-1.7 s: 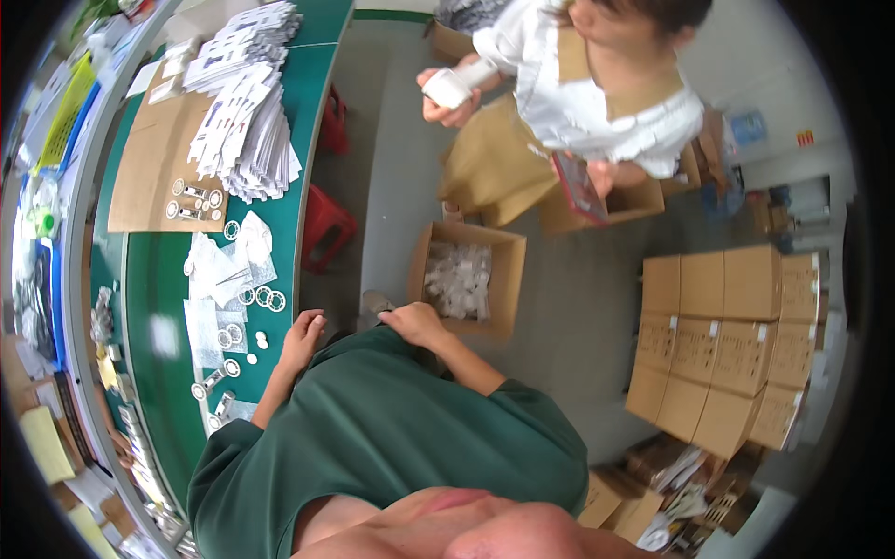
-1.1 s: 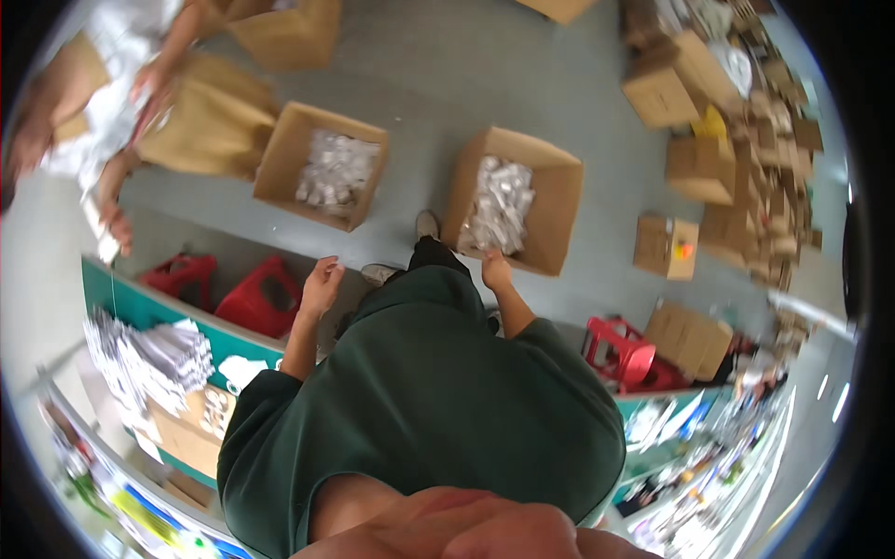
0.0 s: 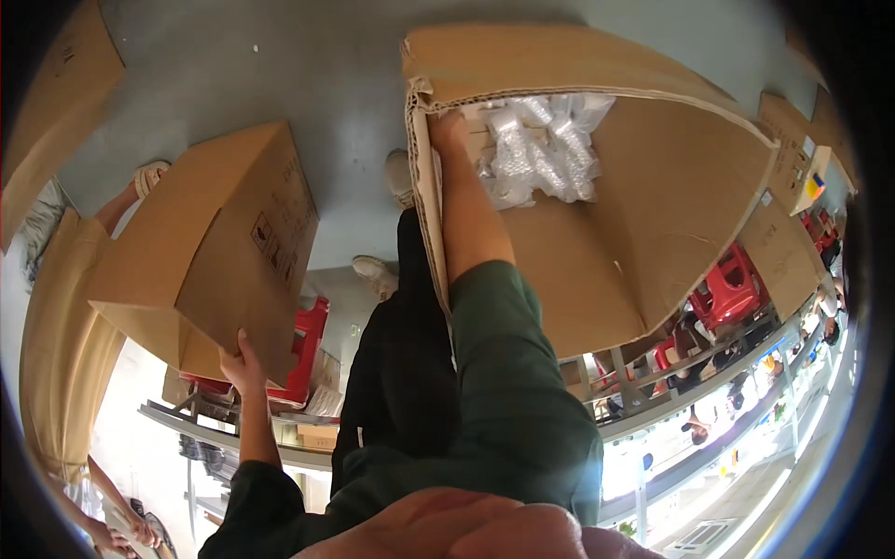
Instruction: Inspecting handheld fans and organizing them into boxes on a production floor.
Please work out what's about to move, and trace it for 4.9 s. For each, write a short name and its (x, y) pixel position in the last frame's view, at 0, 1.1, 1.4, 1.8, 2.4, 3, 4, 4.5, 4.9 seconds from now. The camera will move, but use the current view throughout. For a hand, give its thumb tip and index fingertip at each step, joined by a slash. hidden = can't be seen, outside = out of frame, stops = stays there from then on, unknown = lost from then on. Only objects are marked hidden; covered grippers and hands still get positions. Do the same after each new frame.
white handheld fan: hidden outside outside outside (355, 555) (370, 533) outside outside outside
clear bubble wrap bag: hidden outside outside outside (354, 555) (375, 546) outside stops
left hand: (240, 331)/(233, 325) outside outside outside outside (377, 555)/(380, 553) outside outside outside
right hand: (428, 107)/(448, 104) outside outside outside (324, 547)/(342, 535) (350, 543)/(363, 527) outside/(331, 553) outside outside

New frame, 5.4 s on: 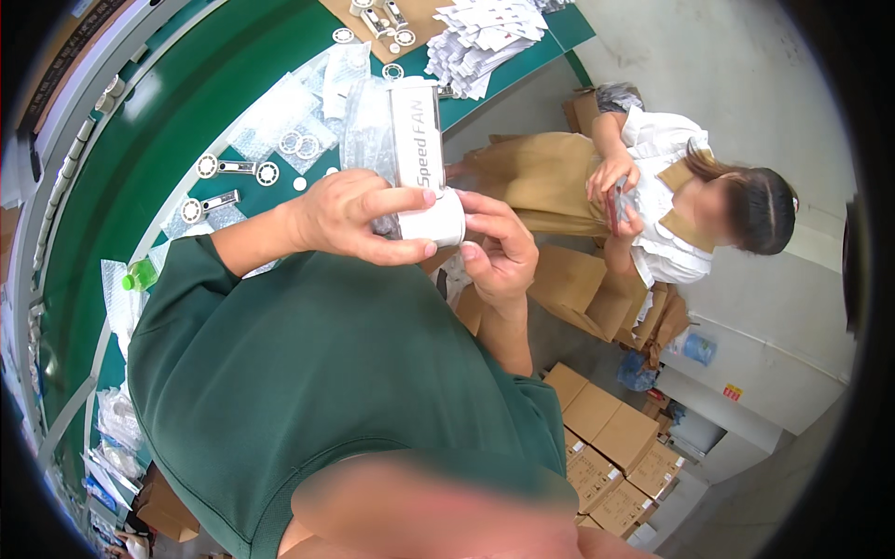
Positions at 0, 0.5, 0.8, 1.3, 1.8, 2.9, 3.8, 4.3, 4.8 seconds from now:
white handheld fan: (425, 179) (431, 180) (427, 184) (398, 205) (400, 208) (407, 211) (394, 212) (374, 166) (382, 101)
clear bubble wrap bag: (368, 136) (376, 135) (374, 137) (351, 175) (358, 200) (386, 255) (389, 253) (363, 217) (375, 149)
left hand: (405, 228)/(424, 250) (399, 232)/(423, 260) (395, 233)/(421, 252) (377, 245)/(405, 241) (387, 252)/(408, 208) (403, 231)/(405, 182) (389, 157)/(416, 182) (370, 131)/(387, 146) (367, 74)/(371, 84)
right hand: (460, 245)/(465, 215) (458, 256)/(456, 196) (451, 251)/(449, 198) (430, 247)/(422, 204) (431, 243)/(429, 194) (426, 238)/(440, 186) (421, 196)/(400, 165) (401, 149)/(377, 128) (424, 117)/(420, 100)

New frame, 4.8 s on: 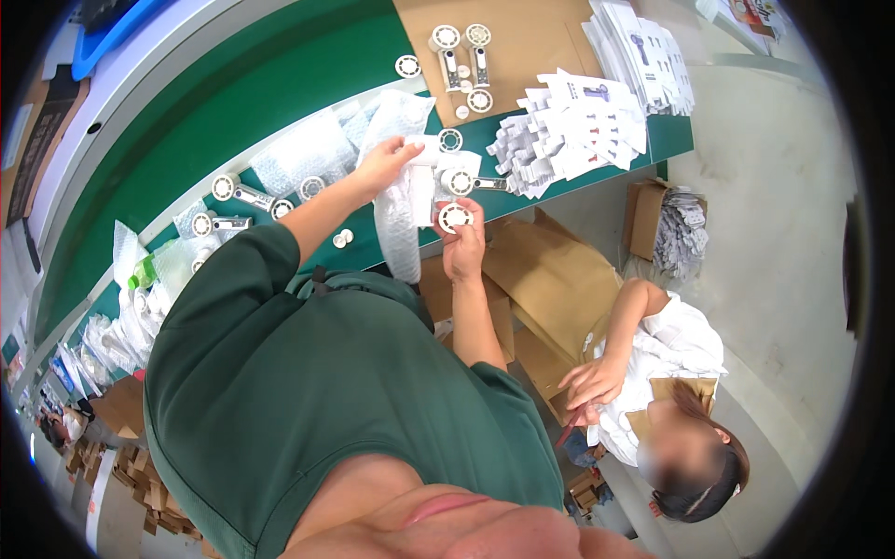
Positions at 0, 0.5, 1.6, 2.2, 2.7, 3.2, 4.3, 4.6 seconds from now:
white handheld fan: (421, 179) (457, 155) (337, 159) (243, 293) (229, 337) (241, 320) (237, 302) (236, 333)
clear bubble wrap bag: (396, 228) (410, 197) (447, 164) (453, 158) stops
small white round cap: (340, 240) (340, 240) (340, 240) (340, 240) (340, 240) (327, 248) (272, 273) (196, 348)
left hand: (414, 143)/(419, 148) (447, 114)/(460, 127) (319, 133)/(339, 129) (221, 277)/(240, 260) (198, 322)/(217, 301) (220, 306)/(227, 282) (206, 286)/(217, 255) (217, 323)/(212, 275)
right hand: (455, 223)/(460, 198) (446, 198)/(456, 188) (456, 158)/(468, 146) (349, 230)/(349, 212) (355, 233)/(352, 222) (345, 247)/(333, 235) (284, 272)/(293, 252) (227, 329)/(209, 309)

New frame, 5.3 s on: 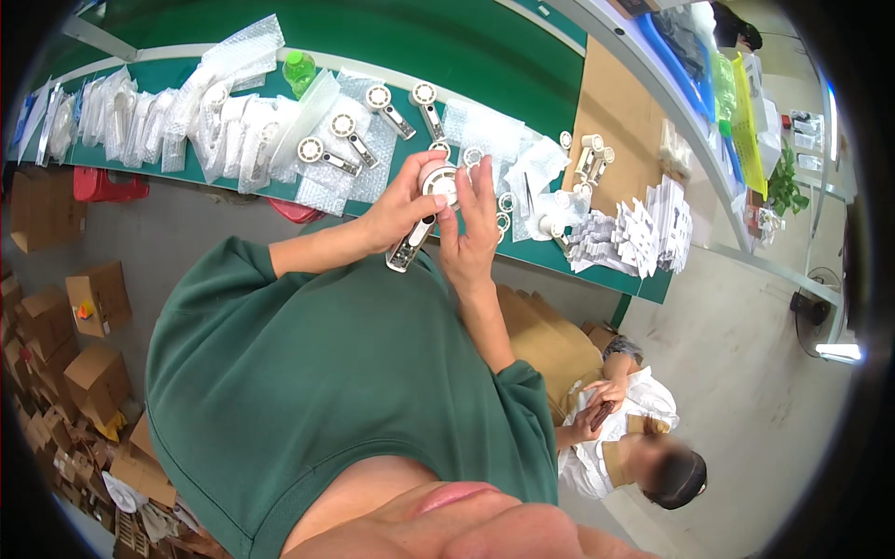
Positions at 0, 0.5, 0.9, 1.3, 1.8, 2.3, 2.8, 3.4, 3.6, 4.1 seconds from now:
white handheld fan: (425, 217) (419, 221) (416, 220) (420, 217) (430, 190) (439, 178) (444, 195) (430, 220) (428, 221) (418, 211)
small white round cap: (442, 186) (437, 194) (433, 187) (440, 186) (461, 164) (471, 150) (474, 170) (452, 191) (453, 192) (437, 182)
white slotted fan ring: (498, 235) (498, 235) (498, 235) (498, 235) (498, 235) (488, 236) (541, 223) (465, 195) (453, 192) (436, 183)
left hand: (442, 198)/(444, 156) (438, 207)/(441, 155) (432, 196)/(437, 149) (435, 195)/(440, 161) (448, 167)/(449, 146) (452, 145)/(452, 134) (451, 152)/(461, 150) (417, 157)/(449, 163) (411, 156)/(447, 162) (401, 161)/(428, 153)
right hand: (445, 206)/(460, 170) (454, 183)/(451, 163) (443, 207)/(453, 168) (440, 206)/(449, 174) (486, 201)/(496, 187) (475, 239)/(499, 235) (556, 236)/(529, 206) (443, 208)/(490, 183) (429, 207)/(478, 182) (411, 195)/(459, 174)

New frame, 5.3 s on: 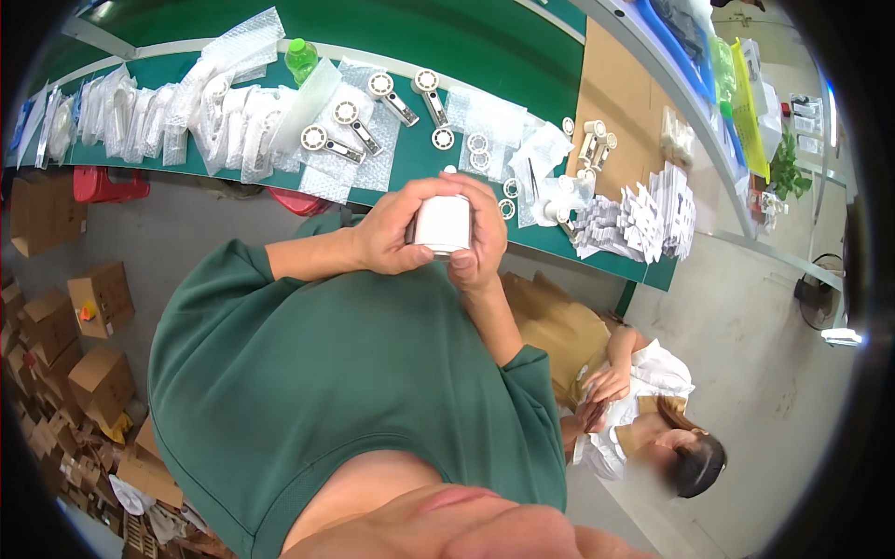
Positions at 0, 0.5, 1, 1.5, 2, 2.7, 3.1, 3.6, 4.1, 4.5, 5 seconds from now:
white handheld fan: (442, 228) (477, 239) (469, 225) (440, 204) (415, 208) (341, 233) (356, 291) (327, 283) (289, 292) (274, 235) (403, 179)
small white round cap: hidden (471, 251) (484, 195) (454, 173) (436, 178) (356, 203) (347, 227) (337, 257) (280, 258) (259, 217) (408, 159)
white slotted fan ring: (442, 250) (457, 245) (473, 191) (452, 172) (442, 177) (358, 199) (349, 221) (338, 249) (283, 251) (264, 214) (409, 159)
left hand: (431, 255)/(450, 187) (432, 218)/(460, 169) (449, 175)/(468, 158) (435, 161)/(452, 148) (440, 170)/(450, 142) (360, 176)/(348, 147) (370, 221)/(342, 199) (326, 210)/(315, 190) (279, 218)/(289, 192) (290, 198)/(281, 192) (367, 242)/(360, 185)
right hand: (457, 259)/(457, 181) (474, 241)/(467, 179) (455, 204)/(478, 164) (472, 179)/(461, 152) (480, 167)/(458, 147) (378, 148)/(355, 138) (373, 207)/(344, 191) (345, 199)/(315, 185) (308, 243)/(289, 191) (321, 253)/(317, 222) (397, 204)/(409, 201)

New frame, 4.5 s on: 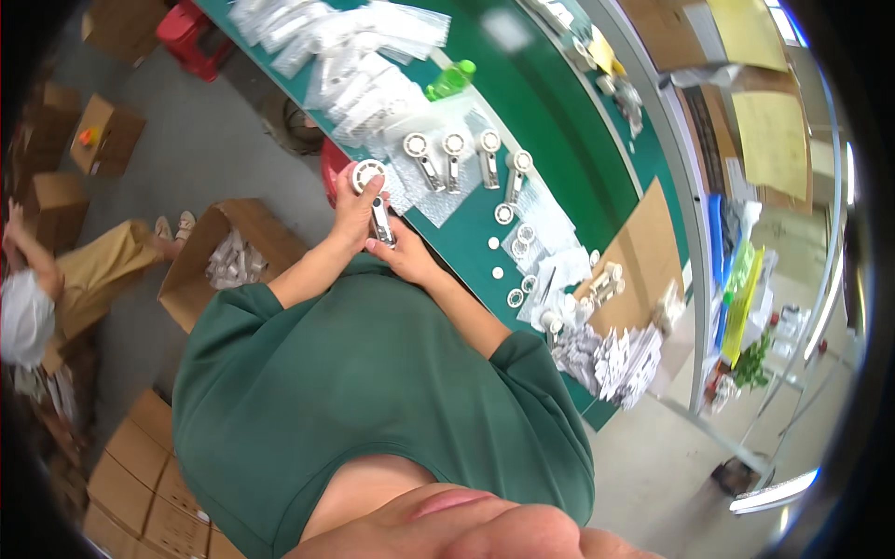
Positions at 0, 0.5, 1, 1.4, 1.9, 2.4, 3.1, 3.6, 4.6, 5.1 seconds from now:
white handheld fan: (376, 200) (462, 228) (474, 220) stops
small white round cap: (369, 176) (474, 215) (483, 207) stops
white slotted fan ring: (369, 176) (474, 215) (483, 207) stops
left hand: (376, 179)/(364, 168) (453, 258)/(476, 212) (502, 499)/(586, 486) outside outside outside outside (272, 293)/(250, 292) (343, 219)/(335, 227) (372, 243)/(360, 242)
right hand: (370, 242)/(379, 214) (435, 243)/(444, 247) (449, 238)/(465, 250) (366, 245)/(370, 223) (282, 322)/(245, 296) (434, 258)/(430, 227) (374, 262)/(357, 236) (367, 244)/(354, 224) (431, 233)/(433, 211) (477, 292)/(487, 284)

